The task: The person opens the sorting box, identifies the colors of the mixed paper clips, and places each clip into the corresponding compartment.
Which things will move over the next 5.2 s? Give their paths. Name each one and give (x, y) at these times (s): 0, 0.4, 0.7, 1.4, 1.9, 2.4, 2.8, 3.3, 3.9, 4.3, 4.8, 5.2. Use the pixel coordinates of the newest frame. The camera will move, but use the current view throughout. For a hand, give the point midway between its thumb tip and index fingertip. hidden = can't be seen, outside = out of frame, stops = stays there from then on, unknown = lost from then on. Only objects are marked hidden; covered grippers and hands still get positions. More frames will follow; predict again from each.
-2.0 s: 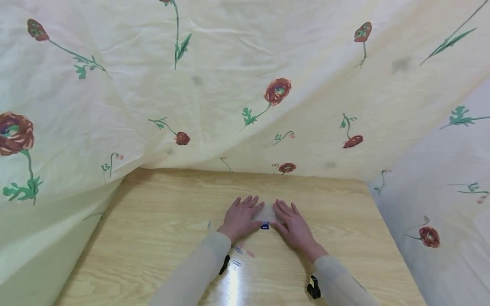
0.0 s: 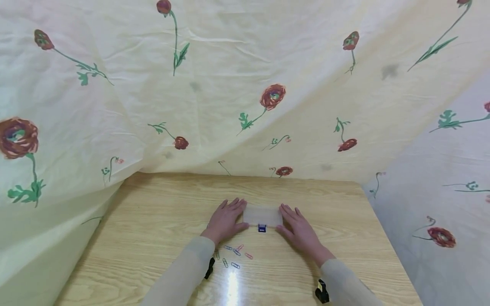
clear plastic sorting box with blue latch: (262, 216) (262, 214) (261, 214) (261, 214) (261, 213) (262, 211) (262, 211) (262, 209) (262, 206) stops
right hand: (286, 218) (286, 216) (286, 215) (287, 214) (287, 212) (288, 206) (288, 198) (287, 193) (286, 185) (286, 185) (289, 201) (287, 205)

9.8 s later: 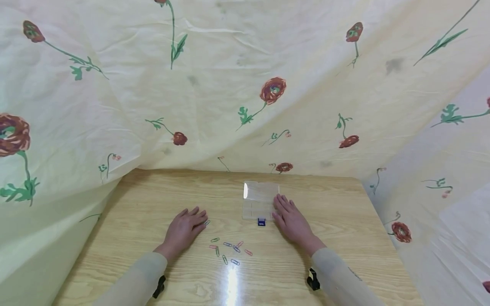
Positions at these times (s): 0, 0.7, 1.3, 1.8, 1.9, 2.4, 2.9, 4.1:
blue paper clip: (207, 223) (209, 223) (209, 223) (210, 222) (210, 222) (209, 223) (209, 223) (227, 205)
left hand: (214, 222) (215, 223) (216, 223) (218, 223) (218, 223) (217, 224) (216, 225) (236, 206)

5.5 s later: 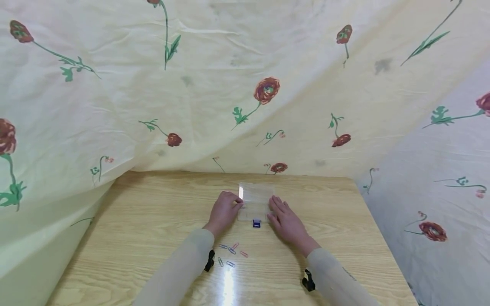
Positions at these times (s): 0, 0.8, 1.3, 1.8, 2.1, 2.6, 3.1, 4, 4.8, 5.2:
green paper clip: (209, 241) (209, 241) (209, 241) (209, 241) (209, 241) (211, 241) (210, 241) (228, 218) (249, 204) (254, 205)
left hand: (251, 204) (225, 208) (220, 222) (218, 233) (219, 236) (219, 239) (217, 242) (235, 219) (255, 206) (261, 205)

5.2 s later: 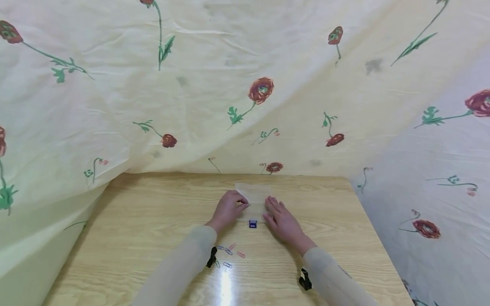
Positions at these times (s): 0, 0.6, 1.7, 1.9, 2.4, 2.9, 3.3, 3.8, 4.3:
left hand: (256, 205) (256, 207) (226, 225) (222, 230) (219, 240) (218, 245) stops

